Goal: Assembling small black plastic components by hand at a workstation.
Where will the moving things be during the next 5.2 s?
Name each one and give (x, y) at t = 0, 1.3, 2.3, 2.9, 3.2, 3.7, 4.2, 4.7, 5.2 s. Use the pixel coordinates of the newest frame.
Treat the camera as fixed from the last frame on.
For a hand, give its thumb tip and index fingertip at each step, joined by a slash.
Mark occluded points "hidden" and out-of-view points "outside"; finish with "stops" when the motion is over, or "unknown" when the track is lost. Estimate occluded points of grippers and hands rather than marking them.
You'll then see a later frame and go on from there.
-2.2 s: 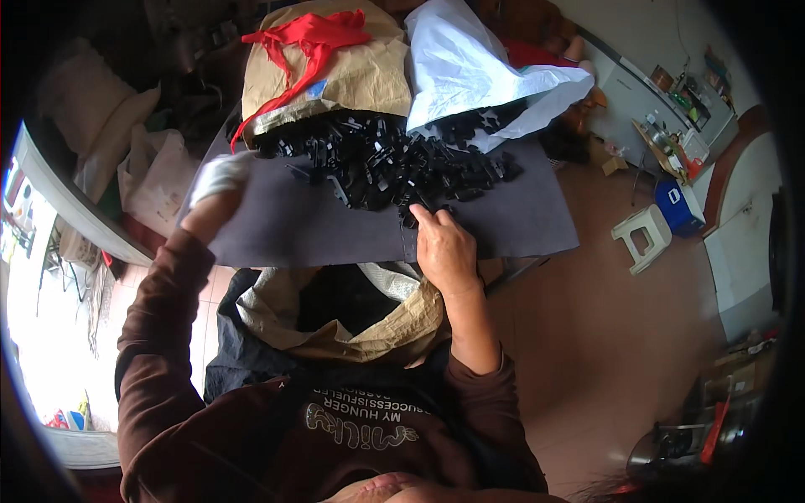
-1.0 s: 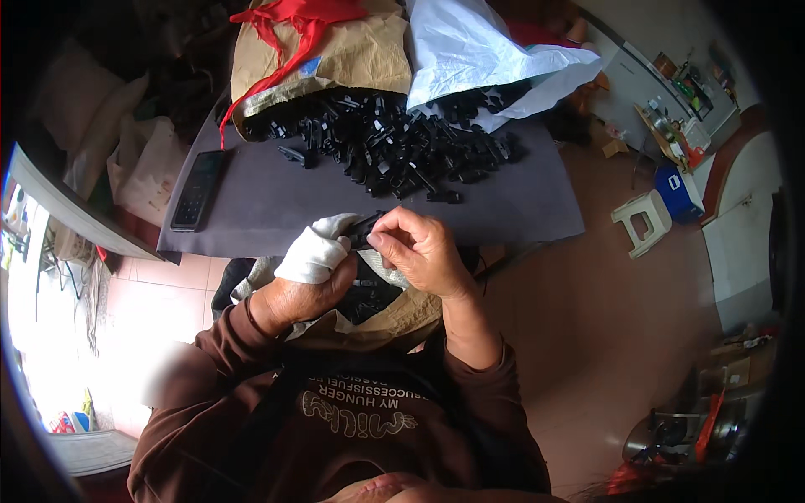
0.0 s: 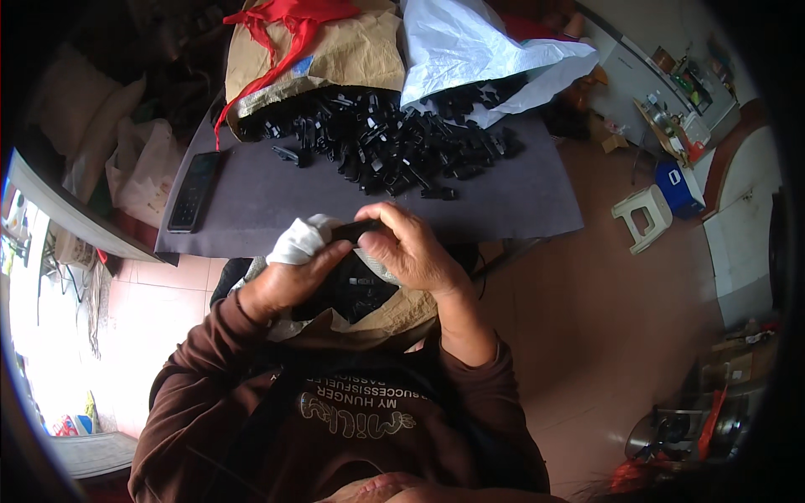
black plastic clip body: (289, 155) (356, 216) (372, 251) hidden hidden hidden hidden hidden hidden
small black plastic lever: (439, 194) (360, 238) (375, 253) hidden hidden hidden hidden hidden hidden
black plastic clip body: hidden hidden hidden hidden hidden (312, 174) (352, 221) (365, 247) (350, 249)
small black plastic lever: hidden hidden hidden hidden hidden (391, 199) (358, 234) (369, 250) (355, 250)
left hand: (350, 249)/(352, 233) (345, 249)/(349, 234) (366, 268)/(366, 266) (336, 177)/(351, 165) (333, 179)/(339, 176) (308, 181)/(315, 171) (333, 244)/(351, 217) (367, 266)/(366, 259) (347, 256)/(341, 246)
right hand: (363, 234)/(366, 229) (366, 243)/(361, 228) (375, 219)/(379, 235) (413, 193)/(412, 177) (440, 183)/(440, 173) (403, 200)/(400, 194) (365, 234)/(366, 222) (376, 216)/(380, 226) (355, 252)/(371, 247)

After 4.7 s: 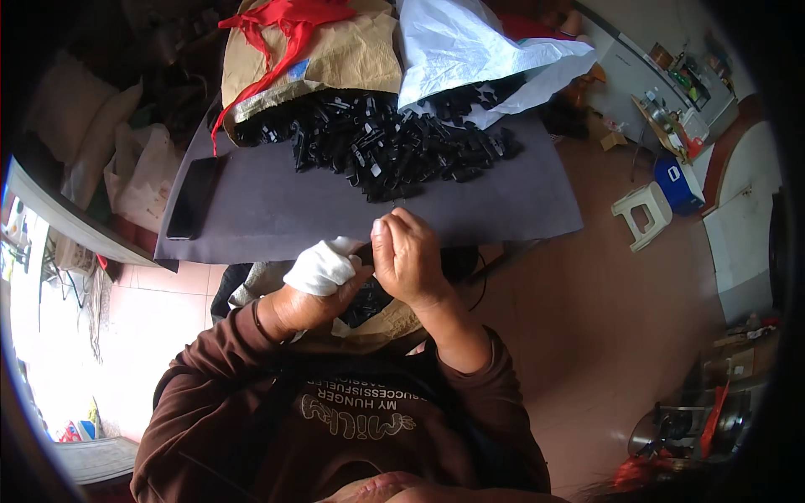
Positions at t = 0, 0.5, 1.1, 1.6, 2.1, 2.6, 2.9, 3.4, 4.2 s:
black plastic clip body: hidden hidden hidden (356, 210) (358, 227) (367, 252) (362, 249) hidden hidden
small black plastic lever: hidden hidden hidden (358, 225) (364, 239) (372, 254) (368, 250) hidden hidden
black plastic clip body: hidden hidden hidden (299, 154) (299, 154) (299, 154) (299, 154) (303, 168) (310, 190)
left hand: (367, 271)/(366, 264) (347, 262)/(341, 251) (328, 183)/(323, 184) (329, 234)/(340, 218) (348, 251)/(341, 249) (369, 269)/(359, 268) (359, 262)/(361, 245) (285, 167)/(303, 150) (305, 212)/(304, 207)
right hand: (376, 222)/(380, 231) (355, 258)/(370, 252) (394, 207)/(402, 201) (373, 230)/(375, 223) (372, 245)/(378, 211) (383, 215)/(388, 230) (368, 222)/(375, 232) (369, 217)/(375, 198) (392, 208)/(391, 195)

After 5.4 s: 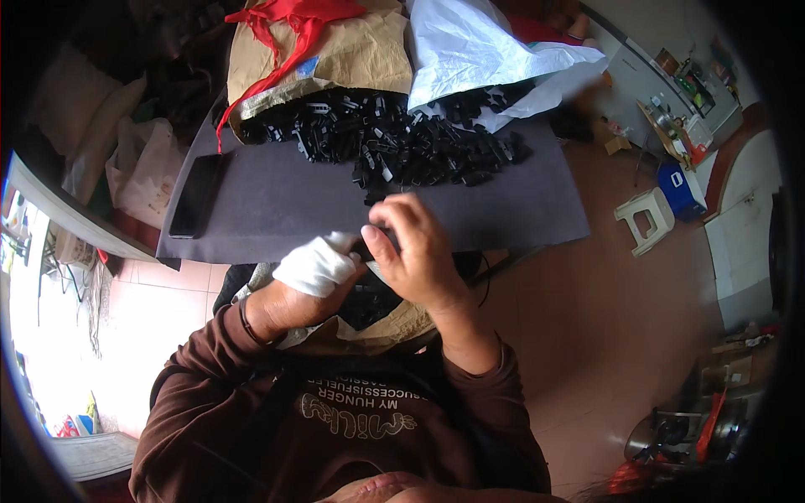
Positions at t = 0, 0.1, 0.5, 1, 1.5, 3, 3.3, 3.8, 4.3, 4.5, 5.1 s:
black plastic clip body: (362, 248) (369, 259) (352, 240) (343, 237) (352, 225) hidden hidden hidden hidden hidden hidden
small black plastic lever: (367, 253) (373, 261) (358, 242) (349, 241) (362, 233) hidden hidden hidden hidden hidden hidden
black plastic clip body: hidden hidden hidden hidden hidden (305, 189) (346, 213) (351, 222) (357, 248) (363, 254) (333, 255)
small black plastic lever: hidden hidden hidden hidden hidden (369, 212) (355, 241) (349, 233) (360, 250) (366, 257) (340, 258)
left hand: (359, 266)/(356, 261) (367, 282)/(361, 282) (346, 269)/(344, 255) (320, 190)/(316, 163) (347, 248)/(351, 220) (296, 201)/(299, 195) (320, 220)/(336, 210) (348, 252)/(343, 241) (358, 272)/(362, 269) (362, 278)/(360, 278) (320, 219)/(318, 197)
right hand: (372, 219)/(382, 215) (375, 223)/(384, 234) (357, 243)/(370, 240) (348, 253)/(370, 246) (360, 247)/(376, 225) (385, 210)/(374, 204) (361, 225)/(359, 228) (352, 224)/(363, 232) (360, 220)/(369, 232) (366, 228)/(374, 240) (348, 253)/(362, 243)

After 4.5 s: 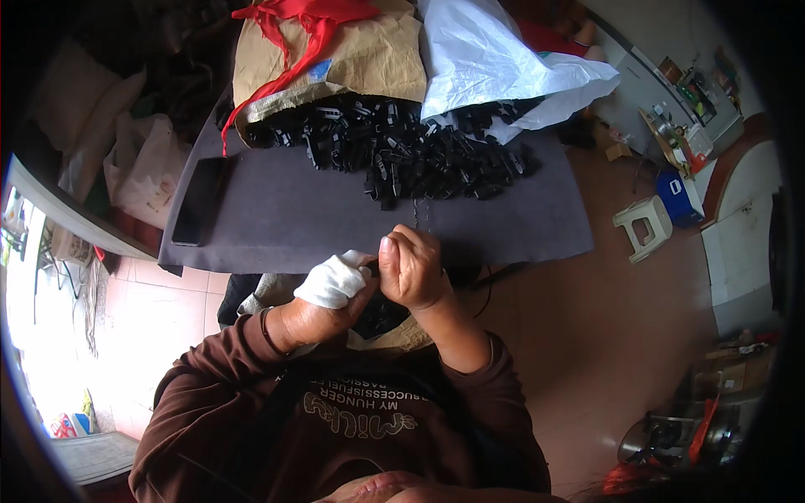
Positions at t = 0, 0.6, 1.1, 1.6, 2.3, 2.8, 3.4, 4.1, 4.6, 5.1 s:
black plastic clip body: (372, 265) (342, 265) hidden hidden hidden hidden hidden hidden hidden hidden
small black plastic lever: (375, 268) (348, 268) hidden hidden hidden hidden hidden hidden hidden hidden
black plastic clip body: hidden hidden hidden (317, 191) (361, 215) (365, 227) (377, 258) (366, 233) hidden hidden
small black plastic lever: hidden hidden hidden (393, 216) (369, 223) (369, 234) (380, 261) (370, 237) hidden hidden
left hand: (370, 289)/(369, 288) (330, 229)/(326, 206) (314, 183)/(329, 182) (304, 202)/(314, 186) (343, 238)/(354, 219) (355, 255)/(344, 254) (378, 277)/(369, 280) (360, 258)/(357, 244) (363, 297)/(364, 216) (338, 251)/(371, 225)
right hand: (376, 239)/(383, 251) (357, 264)/(371, 254) (392, 226)/(379, 217) (402, 224)/(401, 208) (378, 219)/(384, 210) (375, 223)/(383, 223) (387, 228)/(391, 244) (374, 233)/(376, 228) (349, 256)/(352, 224) (363, 248)/(362, 237)

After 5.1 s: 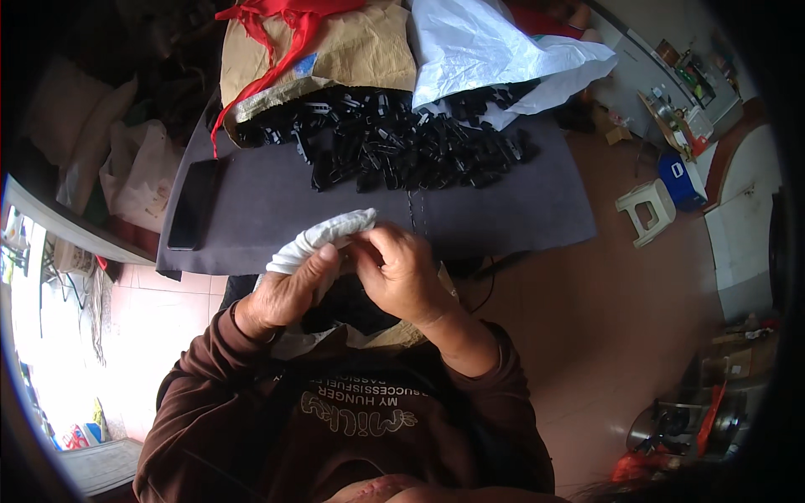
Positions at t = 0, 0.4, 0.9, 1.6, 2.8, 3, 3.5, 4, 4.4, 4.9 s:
black plastic clip body: hidden hidden hidden (320, 198) (347, 220) (350, 225) (358, 257) (357, 240) (352, 283) hidden
small black plastic lever: hidden hidden hidden hidden (351, 241) (350, 243) (362, 259) (362, 242) (355, 280) hidden
left hand: (328, 248)/(362, 220) (334, 253)/(368, 256) (306, 185)/(294, 167) (310, 221)/(316, 201) (333, 243)/(338, 218) (344, 254)/(347, 220) (362, 272)/(360, 246) (359, 268)/(358, 243) (322, 242)/(328, 208) (323, 191)/(321, 180)
right hand: (356, 243)/(353, 232) (357, 251)/(353, 241) (403, 193)/(406, 176) (404, 198)/(389, 183) (369, 237)/(354, 227) (362, 247)/(359, 233) (364, 230)/(370, 226) (359, 245)/(367, 233) (362, 251)/(368, 237) (383, 215)/(374, 204)

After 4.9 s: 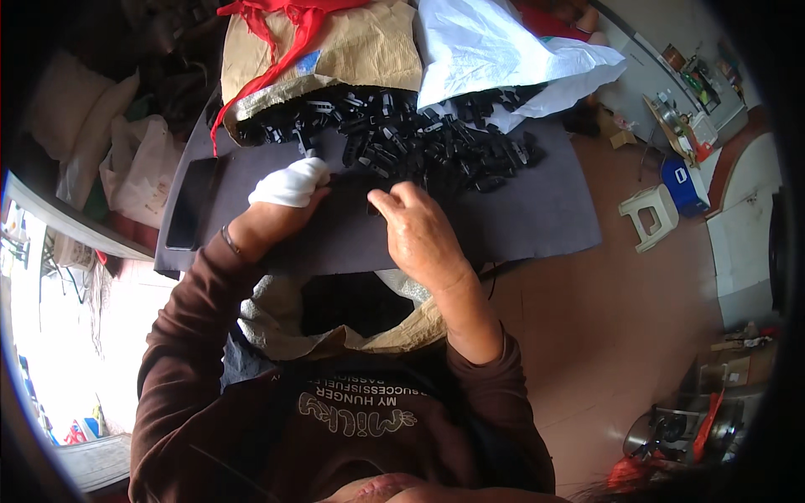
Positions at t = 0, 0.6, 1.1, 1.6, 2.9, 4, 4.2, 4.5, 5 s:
black plastic clip body: (337, 184) (345, 197) (363, 226) (358, 239) hidden hidden hidden hidden hidden
small black plastic lever: (376, 207) (357, 233) (366, 236) (363, 243) hidden hidden hidden hidden hidden
black plastic clip body: (303, 142) (303, 142) (303, 142) (303, 142) (356, 218) (363, 265) hidden hidden hidden
small black plastic lever: hidden hidden (360, 194) (360, 194) (357, 233) (368, 263) hidden hidden hidden
left hand: (323, 191)/(322, 180) (324, 220)/(333, 195) (360, 256)/(358, 224) (360, 263)/(360, 239) (339, 244)/(356, 216) (323, 214)/(332, 196) (330, 146)/(350, 133) (339, 151)/(352, 144) (345, 228)/(364, 210)
right hand: (385, 216)/(375, 205) (367, 229)/(377, 225) (369, 220)/(380, 215) (363, 241)/(374, 237) (366, 229)/(375, 228) (355, 270)/(375, 257) (409, 194)/(422, 178) (420, 198)/(426, 185) (387, 214)/(388, 219)

